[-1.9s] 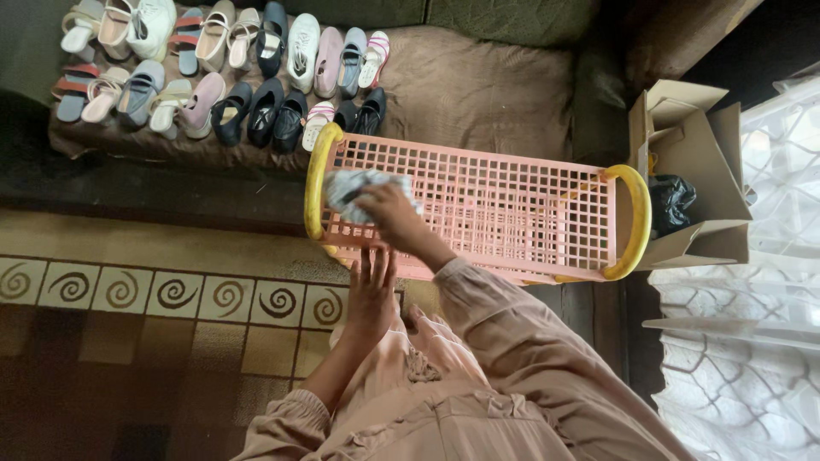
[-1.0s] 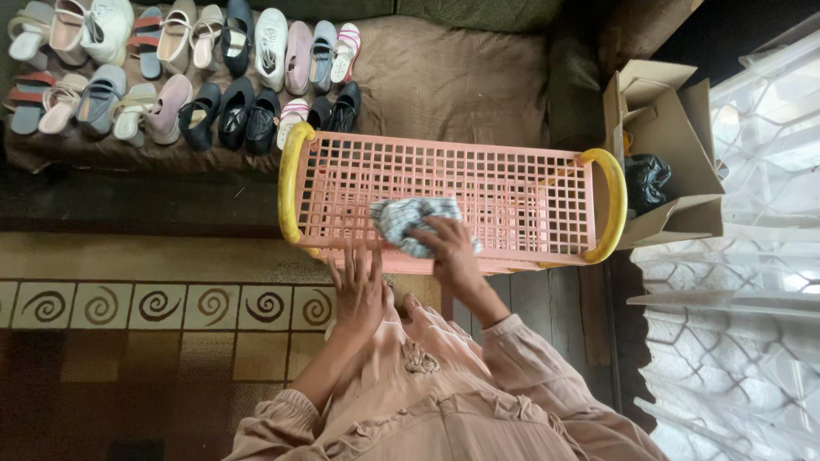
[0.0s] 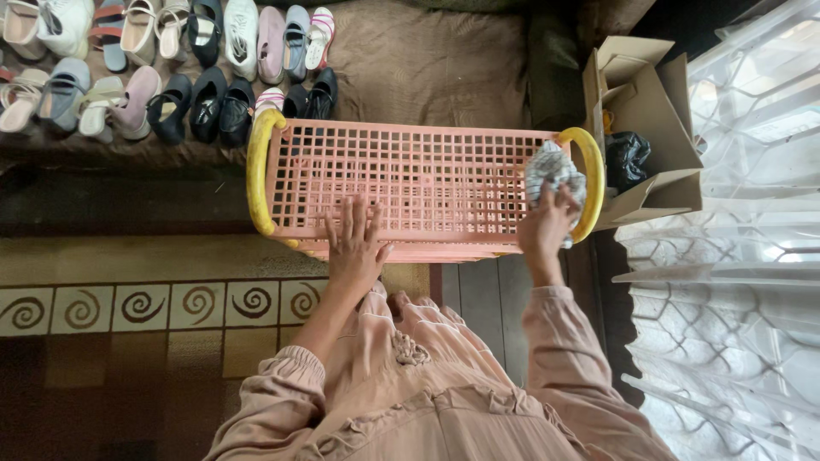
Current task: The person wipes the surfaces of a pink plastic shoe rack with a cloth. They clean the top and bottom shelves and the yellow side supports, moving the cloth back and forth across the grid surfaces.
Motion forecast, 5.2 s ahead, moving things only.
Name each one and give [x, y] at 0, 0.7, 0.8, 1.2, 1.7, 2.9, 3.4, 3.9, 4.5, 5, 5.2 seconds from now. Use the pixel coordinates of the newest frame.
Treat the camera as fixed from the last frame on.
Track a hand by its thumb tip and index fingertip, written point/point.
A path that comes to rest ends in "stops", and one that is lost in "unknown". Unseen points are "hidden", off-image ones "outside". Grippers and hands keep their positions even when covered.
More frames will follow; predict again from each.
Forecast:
blue-white checked cloth: [553, 175] [472, 164] [416, 183] [386, 139] [319, 202] [428, 203] [414, 194] [542, 151] [453, 173] [346, 204] [463, 150]
left hand: [392, 245]/[377, 204] [376, 251]/[376, 207] [368, 246]/[376, 205] [362, 275]/[355, 230] [364, 279]/[356, 240] [366, 271]/[364, 230] [372, 277]/[364, 233] [365, 268]/[366, 230] stops
right hand: [540, 202]/[543, 178] [478, 191]/[467, 174] [431, 214]/[417, 198] [399, 164]/[386, 147] [340, 212]/[327, 213] [452, 226]/[432, 219] [434, 230]/[411, 215] [533, 194]/[533, 164] [482, 175]/[481, 147] [378, 211]/[356, 191] [480, 169]/[486, 141]

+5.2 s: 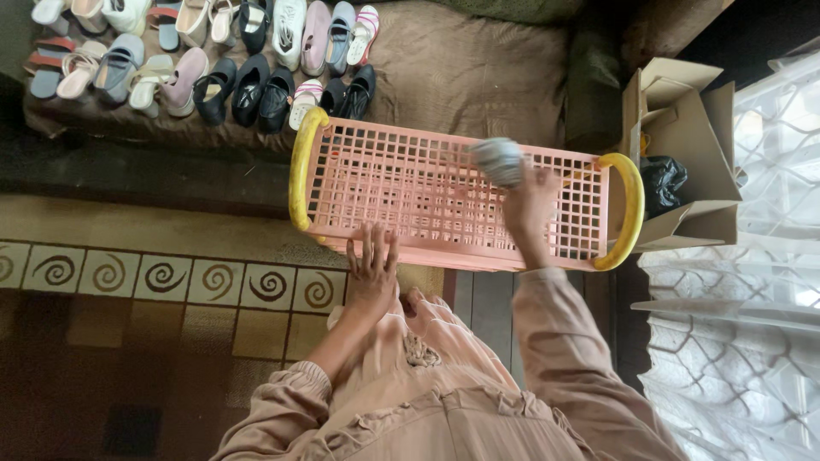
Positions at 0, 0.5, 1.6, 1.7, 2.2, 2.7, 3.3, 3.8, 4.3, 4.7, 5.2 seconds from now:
blue-white checked cloth: [500, 161] [381, 182] [322, 197] [342, 204] [383, 139] [346, 207] [412, 192] [545, 202] [530, 206] [539, 191] [587, 166]
left hand: [388, 271]/[394, 230] [380, 268]/[370, 227] [374, 276]/[383, 235] [374, 280]/[384, 237] [373, 281]/[387, 237] [388, 289]/[388, 239] [372, 279]/[389, 236] [393, 287]/[383, 235] [389, 278]/[392, 233] [393, 279]/[390, 231] [379, 276]/[392, 234]
right hand: [514, 182]/[524, 155] [405, 194]/[396, 191] [365, 199]/[336, 192] [370, 210]/[348, 209] [395, 160]/[396, 133] [372, 212]/[345, 213] [425, 192]/[408, 198] [527, 223]/[546, 198] [522, 229]/[532, 201] [540, 223]/[544, 186] [573, 196]/[595, 158]

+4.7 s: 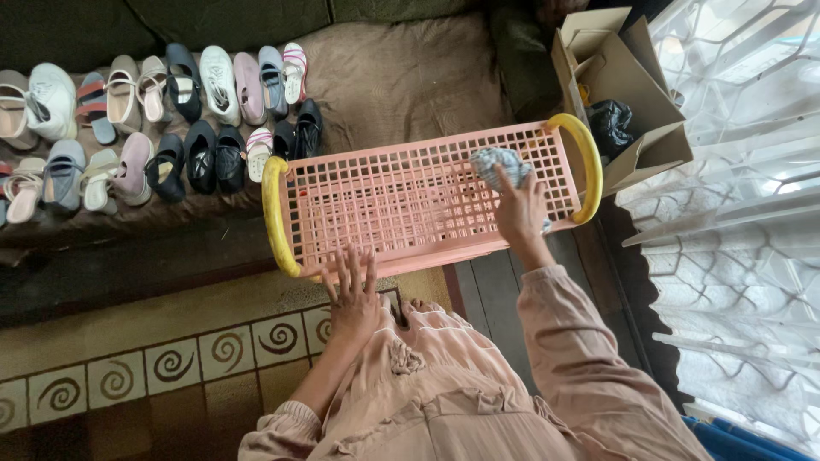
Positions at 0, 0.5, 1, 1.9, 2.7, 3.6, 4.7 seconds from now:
blue-white checked cloth: [500, 168] [536, 131] [479, 216] [511, 220] [419, 224] [341, 208] [374, 224]
left hand: [387, 295]/[370, 250] [374, 295]/[373, 252] [386, 293]/[373, 250] [382, 300]/[369, 253] [365, 296]/[348, 259] [350, 303]/[333, 263] [337, 305]/[329, 276]
right hand: [510, 198]/[503, 162] [532, 163]/[542, 122] [497, 247]/[481, 216] [512, 253]/[514, 218] [436, 234]/[422, 237] [359, 223]/[330, 215] [400, 235]/[377, 235]

